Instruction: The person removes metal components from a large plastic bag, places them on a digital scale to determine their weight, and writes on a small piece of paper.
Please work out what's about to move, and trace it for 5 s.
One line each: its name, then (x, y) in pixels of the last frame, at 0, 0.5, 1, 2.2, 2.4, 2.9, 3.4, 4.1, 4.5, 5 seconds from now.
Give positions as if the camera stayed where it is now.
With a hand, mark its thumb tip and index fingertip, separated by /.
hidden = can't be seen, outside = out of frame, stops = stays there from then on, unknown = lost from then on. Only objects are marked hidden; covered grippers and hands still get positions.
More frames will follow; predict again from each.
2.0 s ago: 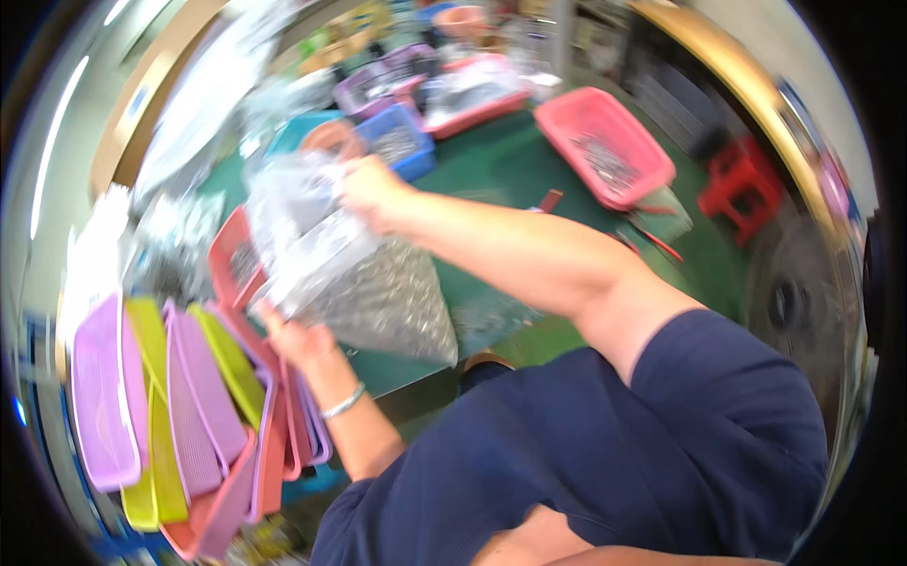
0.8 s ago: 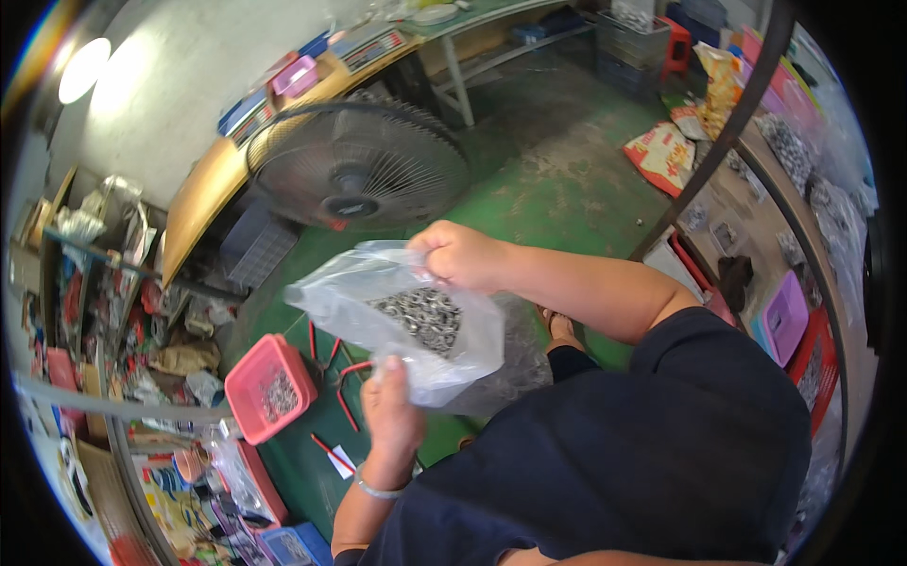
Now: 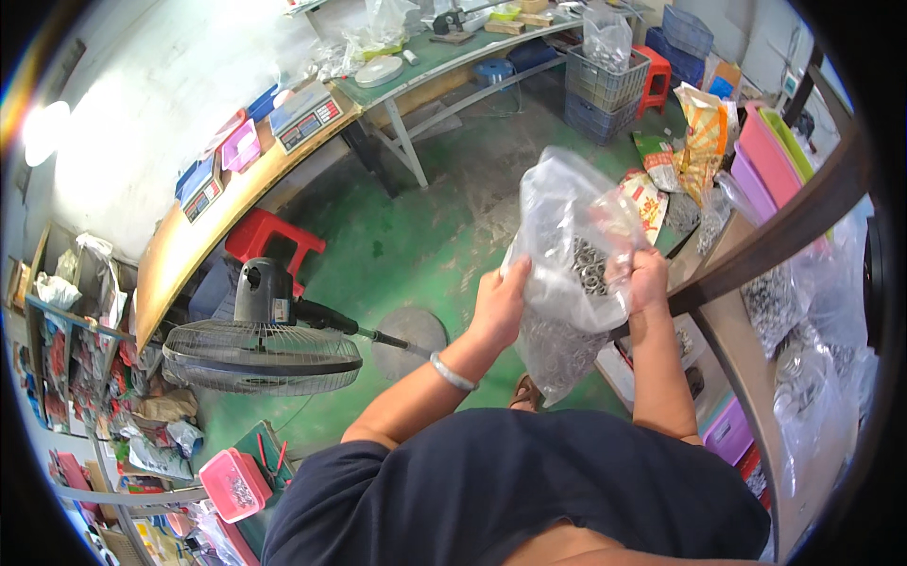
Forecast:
large clear plastic bag of metal rings: (571, 276) (519, 175) (379, 97) (211, 177) stops
left hand: (525, 261)/(540, 265) (459, 122)/(473, 128) (317, 91)/(329, 88) (208, 179)/(213, 177) (206, 182)/(206, 188) (222, 215)/(222, 217) (225, 218)/(226, 220) (206, 210)/(206, 211) (202, 158)/(203, 158) (210, 174)/(213, 177)
right hand: (623, 258)/(620, 239) (570, 139)/(570, 128) (401, 57)/(399, 51) (197, 143)/(194, 151) (240, 129)/(245, 131) (291, 141)/(298, 137) (292, 140)/(291, 143) (290, 149)/(294, 143) (252, 142)/(256, 139) (263, 126)/(271, 122)

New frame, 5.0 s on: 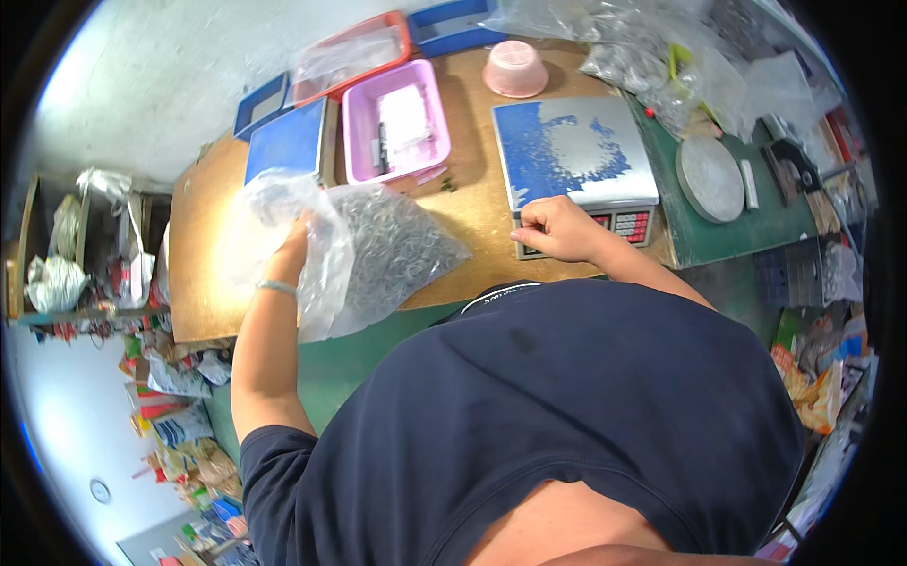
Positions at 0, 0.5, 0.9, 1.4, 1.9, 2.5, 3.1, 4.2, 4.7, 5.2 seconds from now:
handful of metal rings: hidden hidden (307, 216) (289, 242) (288, 234) (285, 255) (485, 184) (535, 184) (551, 183) (558, 178)
small bunch of metal rings: hidden hidden hidden hidden hidden (315, 234) (566, 136) (603, 140) (595, 144) (595, 149)
left hand: (323, 222)/(328, 219) (316, 226)/(324, 225) (316, 229)/(313, 211) (266, 230)/(278, 222) (264, 228)/(278, 218) (253, 250)/(272, 234) (453, 151)/(482, 153) (515, 155)/(534, 160) (532, 152)/(557, 159) (539, 147)/(567, 154)
right hand: (517, 236)/(540, 234) (550, 237)/(567, 236) (515, 243)/(534, 244) (289, 249)/(274, 234) (313, 235)/(313, 232) (311, 227)/(300, 225) (578, 123)/(556, 111) (623, 126)/(597, 109) (620, 120)/(588, 113) (584, 162)/(567, 139)

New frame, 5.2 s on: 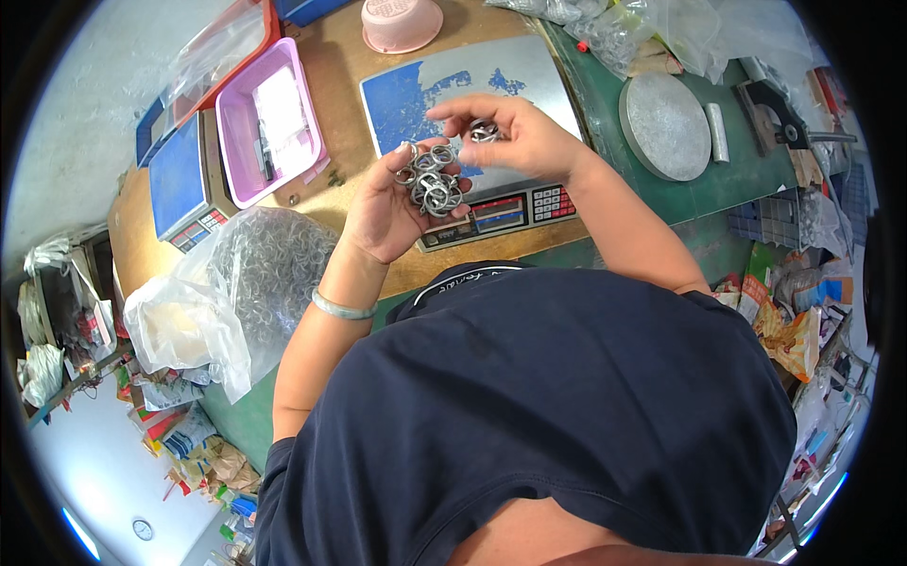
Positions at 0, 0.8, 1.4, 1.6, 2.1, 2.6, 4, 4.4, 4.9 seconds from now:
handful of metal rings: (432, 181) (451, 171) (454, 178) (459, 182) (451, 170) (460, 171) (452, 168) (450, 158) (442, 158)
small bunch of metal rings: (483, 132) (501, 134) (514, 136) (497, 134) (515, 131) (480, 104) (477, 114) (479, 105) (479, 104)
left hand: (400, 147)/(445, 143) (421, 128)/(466, 140) (467, 149)/(478, 152) (475, 159)/(478, 165) (423, 106)/(478, 147) (425, 100)/(490, 147) (447, 148)/(465, 122) (438, 141)/(461, 128) (427, 126)/(457, 132)
right hand: (467, 153)/(439, 125) (477, 153)/(459, 140) (498, 120)/(483, 106) (492, 155)/(446, 124) (483, 114)/(484, 115) (460, 120)/(472, 115) (454, 127)/(452, 124) (456, 116)/(451, 110) (458, 117)/(448, 111)

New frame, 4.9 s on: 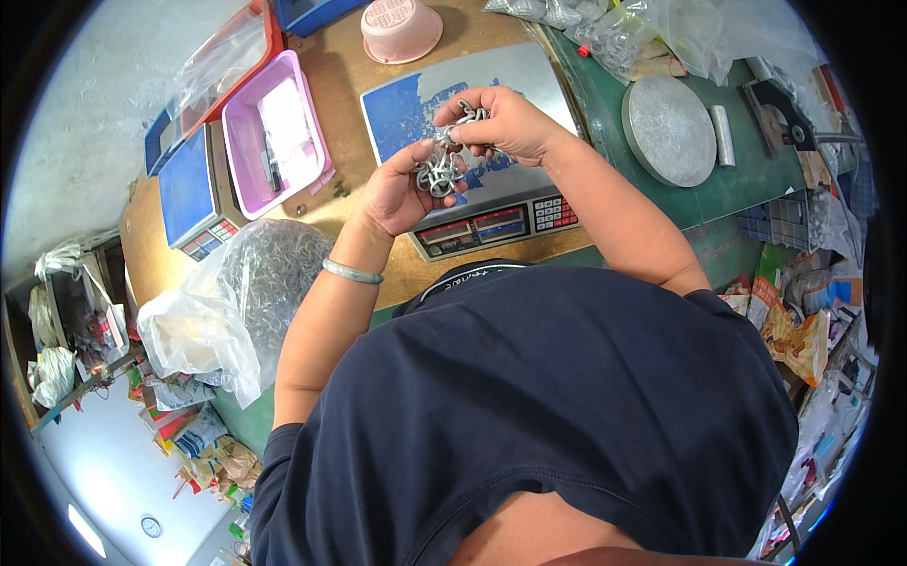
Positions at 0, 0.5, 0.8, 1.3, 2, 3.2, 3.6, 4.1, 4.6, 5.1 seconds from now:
handful of metal rings: (439, 173) (440, 166) (435, 153) (430, 143) (427, 156) (417, 144) (428, 142) (425, 140) (417, 143) (410, 148)
small bunch of metal rings: (473, 119) (488, 125) (500, 118) (477, 129) (483, 115) (481, 120) (480, 125) (488, 112) (484, 119) (473, 131)
left hand: (423, 142)/(453, 147) (418, 135)/(451, 139) (415, 134)/(442, 129) (417, 132)/(423, 121) (407, 120)/(436, 134) (384, 116)/(430, 113) (396, 114)/(440, 116) (402, 122)/(424, 117) (407, 130)/(409, 121) (405, 132)/(399, 121)
right hand: (453, 133)/(443, 126) (460, 107)/(457, 106) (489, 95)/(468, 88) (447, 152)/(450, 133) (452, 131)/(451, 121) (457, 136)/(438, 111) (457, 133)/(454, 121) (457, 124)/(456, 123) (454, 127)/(456, 121) (450, 133)/(454, 124)

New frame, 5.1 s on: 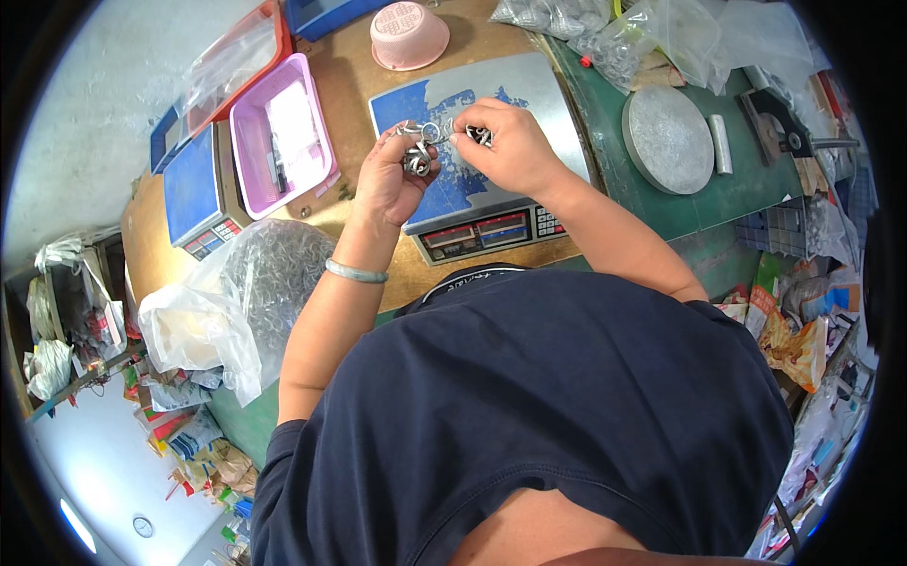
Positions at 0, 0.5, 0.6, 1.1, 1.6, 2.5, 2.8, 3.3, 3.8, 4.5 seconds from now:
handful of metal rings: (418, 151) (416, 148) (417, 151) (405, 147) (396, 146) (405, 133) (410, 142) (394, 122) (404, 133) (410, 139)
small bunch of metal rings: (480, 136) (480, 124) (478, 126) (469, 130) (468, 154) (479, 102) (442, 85) (454, 128) (489, 133) (492, 144)
left hand: (414, 135)/(408, 125) (410, 131)/(408, 122) (412, 132)/(409, 120) (408, 135)/(402, 117) (398, 138)/(394, 116) (363, 130)/(406, 105) (368, 124)/(416, 104) (351, 115)/(388, 89) (361, 120)/(402, 97) (405, 130)/(403, 110)
right hand: (458, 137)/(463, 129) (451, 134)/(455, 139) (450, 135)/(454, 139) (440, 136)/(447, 138) (431, 135)/(436, 139) (435, 94)/(437, 92) (415, 102)/(415, 97) (435, 139)/(437, 120) (458, 130)/(459, 127) (467, 140)/(445, 124)

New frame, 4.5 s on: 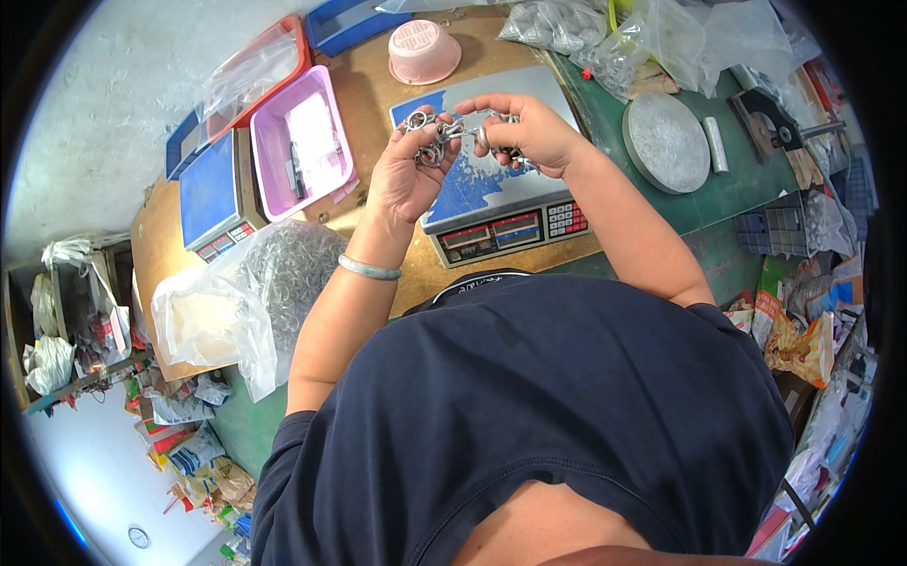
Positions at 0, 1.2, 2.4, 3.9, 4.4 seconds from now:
handful of metal rings: (432, 139) (430, 150) (424, 232) (390, 257) (429, 223)
small bunch of metal rings: (507, 141) (514, 155) (609, 260) (585, 276) (629, 270)
left hand: (428, 129)/(425, 113) (440, 140)/(432, 123) (404, 205)/(419, 212) (365, 234)/(389, 231) (432, 217)/(439, 186)
right hand: (486, 137)/(464, 124) (493, 142)/(481, 135) (604, 257)/(593, 242) (587, 282)/(584, 271) (627, 278)/(622, 266)

